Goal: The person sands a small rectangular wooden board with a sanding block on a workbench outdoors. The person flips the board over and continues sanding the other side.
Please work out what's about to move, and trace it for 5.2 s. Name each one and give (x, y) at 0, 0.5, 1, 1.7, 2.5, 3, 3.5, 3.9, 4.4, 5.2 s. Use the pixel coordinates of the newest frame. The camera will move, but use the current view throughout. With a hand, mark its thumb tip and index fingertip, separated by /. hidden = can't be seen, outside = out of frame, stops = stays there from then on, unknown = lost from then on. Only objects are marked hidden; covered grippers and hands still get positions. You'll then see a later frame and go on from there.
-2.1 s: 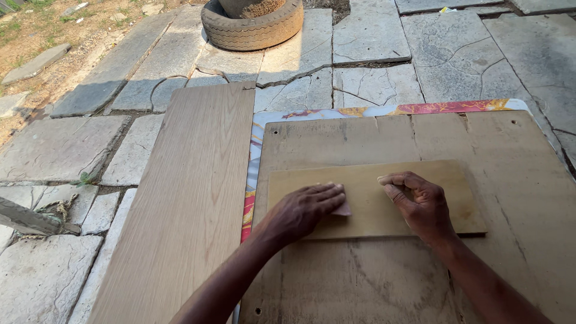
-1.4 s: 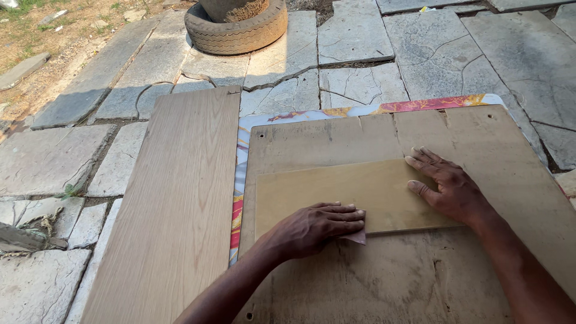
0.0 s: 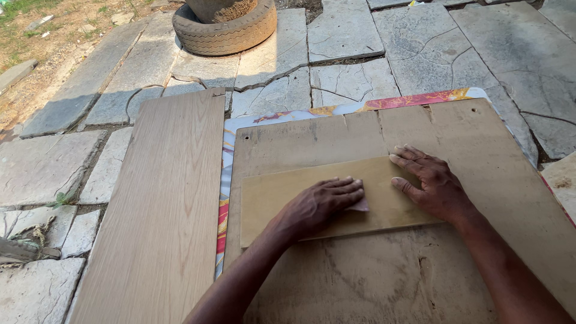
small pink piece of sandpaper: (358, 203) (380, 247) (373, 224) (378, 206) (381, 205) (395, 228) (410, 248) (410, 242) (414, 235) (410, 205)
left hand: (348, 204)/(363, 186) (357, 237)/(384, 224) (357, 222)/(375, 213) (363, 203)/(383, 191) (370, 203)/(384, 189) (381, 228)/(400, 209) (393, 244)/(414, 234) (391, 235)/(411, 223) (397, 227)/(418, 215) (393, 210)/(409, 199)
right hand: (396, 184)/(394, 160) (410, 170)/(403, 154) (410, 171)/(404, 155) (408, 172)/(402, 155) (407, 172)/(400, 154) (408, 171)/(402, 153) (408, 170)/(402, 153) (409, 168)/(403, 154) (411, 168)/(404, 154) (416, 166)/(411, 153)

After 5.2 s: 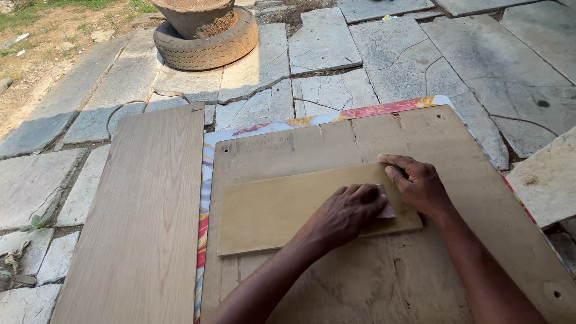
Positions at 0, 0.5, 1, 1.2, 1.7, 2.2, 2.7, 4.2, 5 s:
small pink piece of sandpaper: (384, 207) (375, 194) (375, 203) (389, 194) (389, 202) (388, 202) (387, 170) (397, 181) (402, 246)
left hand: (368, 213)/(383, 201) (358, 207)/(372, 190) (351, 215)/(354, 193) (352, 215)/(350, 199) (353, 214)/(349, 207) (353, 214)/(355, 198) stops
right hand: (389, 169)/(384, 157) (388, 223)/(378, 186) (396, 217)/(381, 200) (404, 209)/(391, 195) (402, 207)/(385, 192) (402, 206)/(383, 191) (398, 174)/(384, 164) (415, 186)/(393, 174) (412, 254)/(401, 231)

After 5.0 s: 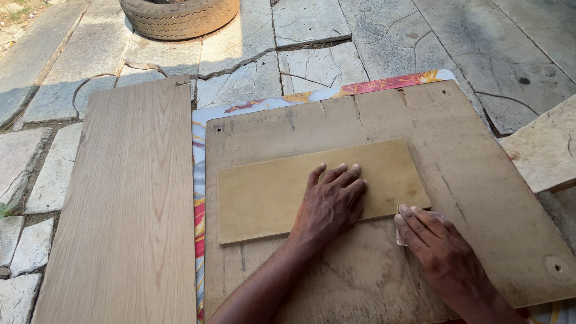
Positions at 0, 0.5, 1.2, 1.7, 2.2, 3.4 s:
small pink piece of sandpaper: (407, 229) (410, 203) (378, 188) (374, 174) (387, 167) (300, 190)
left hand: (359, 199)/(361, 185) (360, 197)/(359, 183) (352, 197)/(355, 175) (344, 197)/(350, 170) (334, 184)/(333, 160) (254, 181)/(246, 158)
right hand: (417, 236)/(406, 214) (416, 214)/(400, 198) (391, 200)/(374, 182) (392, 175)/(373, 162) (401, 171)/(379, 158) (316, 194)/(300, 184)

